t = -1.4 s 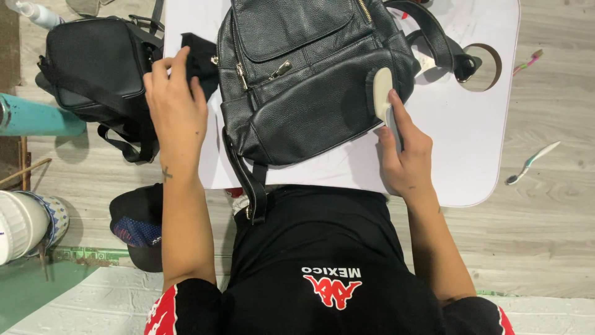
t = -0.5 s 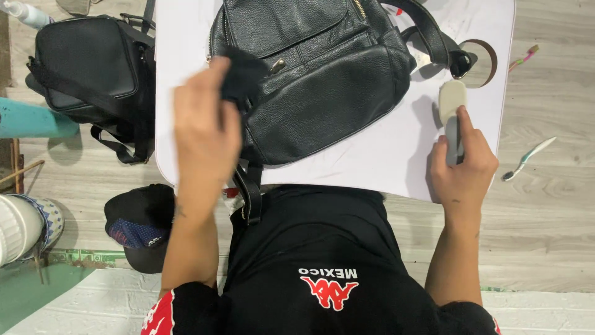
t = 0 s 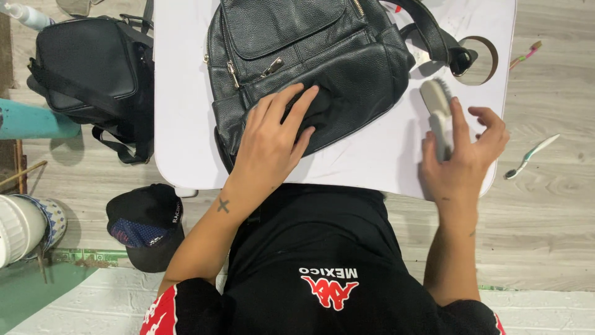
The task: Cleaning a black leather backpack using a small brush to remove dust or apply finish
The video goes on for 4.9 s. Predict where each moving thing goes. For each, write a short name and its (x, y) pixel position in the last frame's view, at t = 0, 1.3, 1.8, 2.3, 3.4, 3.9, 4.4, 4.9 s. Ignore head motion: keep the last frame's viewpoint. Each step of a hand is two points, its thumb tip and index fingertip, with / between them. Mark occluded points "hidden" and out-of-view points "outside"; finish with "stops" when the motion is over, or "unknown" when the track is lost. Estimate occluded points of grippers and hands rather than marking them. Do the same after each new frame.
white-handled cleaning brush: (439, 116) (410, 129) (410, 129) (410, 129) (412, 128) (424, 108) (389, 94) (298, 131)
black cloth: (311, 106) (337, 93) (308, 114) (300, 135) (459, 21) stops
left hand: (309, 127)/(314, 89) (284, 168)/(255, 91) (284, 170)/(253, 91) (284, 168)/(259, 95) (262, 133)/(275, 138) (257, 134)/(260, 141) (260, 131)/(253, 142) (260, 129)/(251, 144)
right hand: (436, 135)/(452, 99) (318, 120)/(332, 74) (298, 160)/(276, 131) (311, 166)/(289, 135) (383, 159)/(428, 109) (441, 147)/(441, 102) (387, 124)/(389, 90) (305, 165)/(294, 134)

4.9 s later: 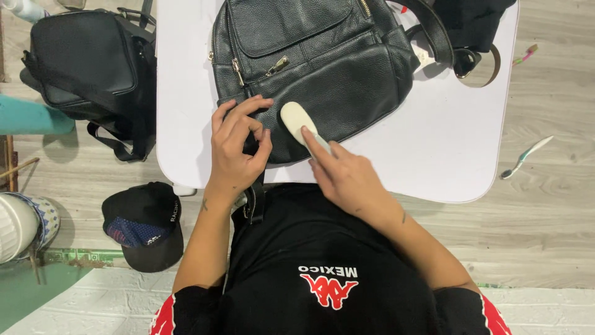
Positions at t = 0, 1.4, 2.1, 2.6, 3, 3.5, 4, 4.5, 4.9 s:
white-handled cleaning brush: (306, 130) (386, 94) (385, 122) (374, 126) (302, 149) (308, 124) (352, 98) (322, 118) (339, 107)
left hand: (268, 128)/(260, 143) (255, 119)/(261, 125) (254, 119)/(254, 131) (254, 119)/(252, 133) (260, 118)/(256, 132) stops
right hand: (312, 164)/(302, 134) (376, 127)/(386, 89) (383, 149)/(386, 117) (378, 150)/(378, 117) (308, 177)/(300, 145) (311, 156)/(307, 118) (352, 128)/(360, 88) (329, 149)/(326, 111) (336, 135)/(345, 97)

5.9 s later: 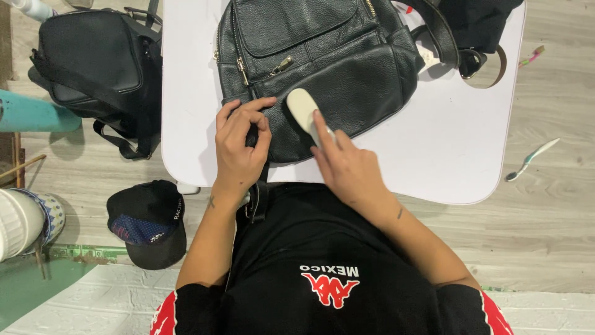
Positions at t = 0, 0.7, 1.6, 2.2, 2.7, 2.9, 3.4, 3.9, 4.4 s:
black leather backpack: (312, 73) (312, 72) (312, 72) (313, 71) (312, 72) (312, 72) (312, 72) (281, 75) (263, 74)
white-handled cleaning brush: (310, 121) (303, 120) (307, 123) (307, 121) (370, 90) (311, 123) (391, 86) (356, 66) (326, 48)
left hand: (266, 120)/(263, 134) (265, 119)/(260, 132) (264, 118)/(260, 134) (265, 118)/(261, 135) (264, 118)/(258, 134) (265, 117)/(259, 128) (264, 122)/(267, 107) (246, 137)/(245, 124) (237, 140)/(235, 130)
right hand: (313, 151)/(313, 111) (310, 151)/(308, 111) (315, 155)/(313, 116) (310, 153)/(311, 112) (359, 121)/(367, 80) (315, 157)/(308, 119) (386, 117)/(398, 74) (363, 99)/(359, 55) (339, 81)/(329, 40)

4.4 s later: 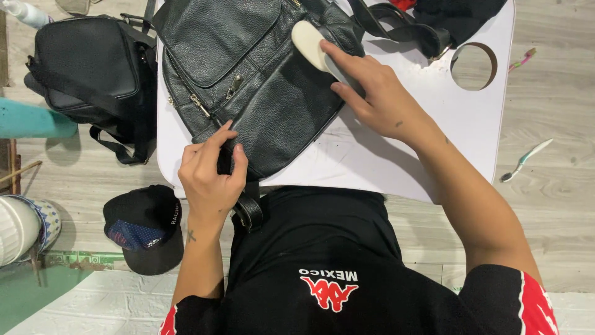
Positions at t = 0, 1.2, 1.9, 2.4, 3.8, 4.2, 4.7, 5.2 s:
black leather backpack: (260, 79) (260, 77) (263, 77) (266, 73) (271, 69) stops
white-handled cleaning brush: (322, 54) (467, 14) (522, 15) (496, 24) (332, 79) (307, 116) (314, 105) (324, 88)
black cloth: (457, 16) (437, 23) (470, 24) (457, 28) (485, 36) stops
left hand: (235, 145)/(233, 136) (232, 144)/(232, 135) (279, 175)/(267, 126) (297, 165)/(277, 118) (269, 113)/(264, 85) (258, 110)/(263, 83) stops
right hand: (335, 86)/(325, 46) (431, 24)/outside (511, 10)/(522, 16) (480, 3)/(498, 27) (340, 96)/(325, 71) (317, 131)/(295, 109) (322, 123)/(304, 94) (332, 105)/(319, 73)

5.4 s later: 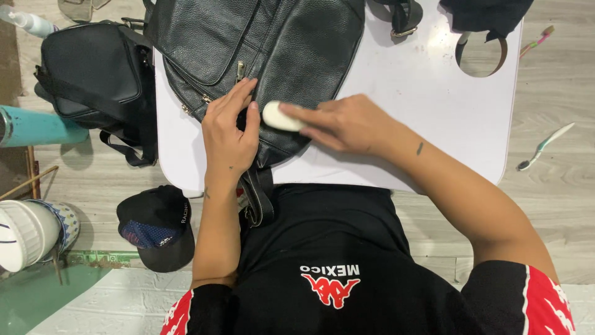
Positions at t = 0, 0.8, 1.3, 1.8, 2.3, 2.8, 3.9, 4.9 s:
white-handled cleaning brush: (294, 118) (350, 41) (352, 40) (343, 49) (358, 29) (332, 70) (336, 62) (322, 78)
left hand: (252, 104)/(255, 82) (250, 102)/(256, 81) (251, 104)/(255, 82) (250, 104)/(254, 82) (252, 105)/(254, 81) (241, 59)/(251, 52) (278, 19)/(279, 16) (293, 29)/(286, 33)
right hand: (308, 127)/(286, 101) (356, 60)/(350, 22) (361, 54)/(351, 21) (343, 73)/(328, 40) (357, 49)/(352, 12) (338, 89)/(316, 61) (345, 78)/(324, 51) (331, 94)/(309, 67)

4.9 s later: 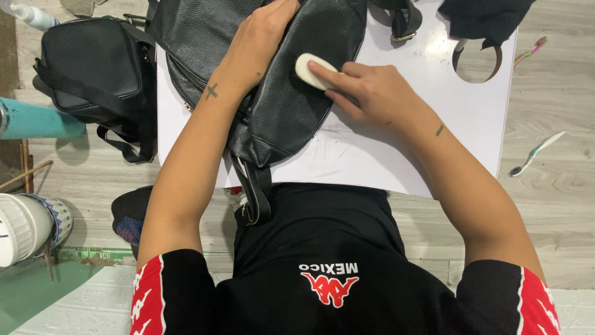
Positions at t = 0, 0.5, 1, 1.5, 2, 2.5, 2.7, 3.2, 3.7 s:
white-handled cleaning brush: (324, 76) (308, 94) (313, 89) (328, 64) (338, 48) (340, 48) (316, 79) (322, 69) (330, 57)
right hand: (332, 93)/(312, 66) (316, 111)/(294, 86) (322, 106)/(301, 80) (334, 83)/(316, 53) (343, 69)/(332, 33) (343, 68)/(332, 33) (325, 97)/(303, 71) (330, 87)/(309, 57) (337, 80)/(318, 48)

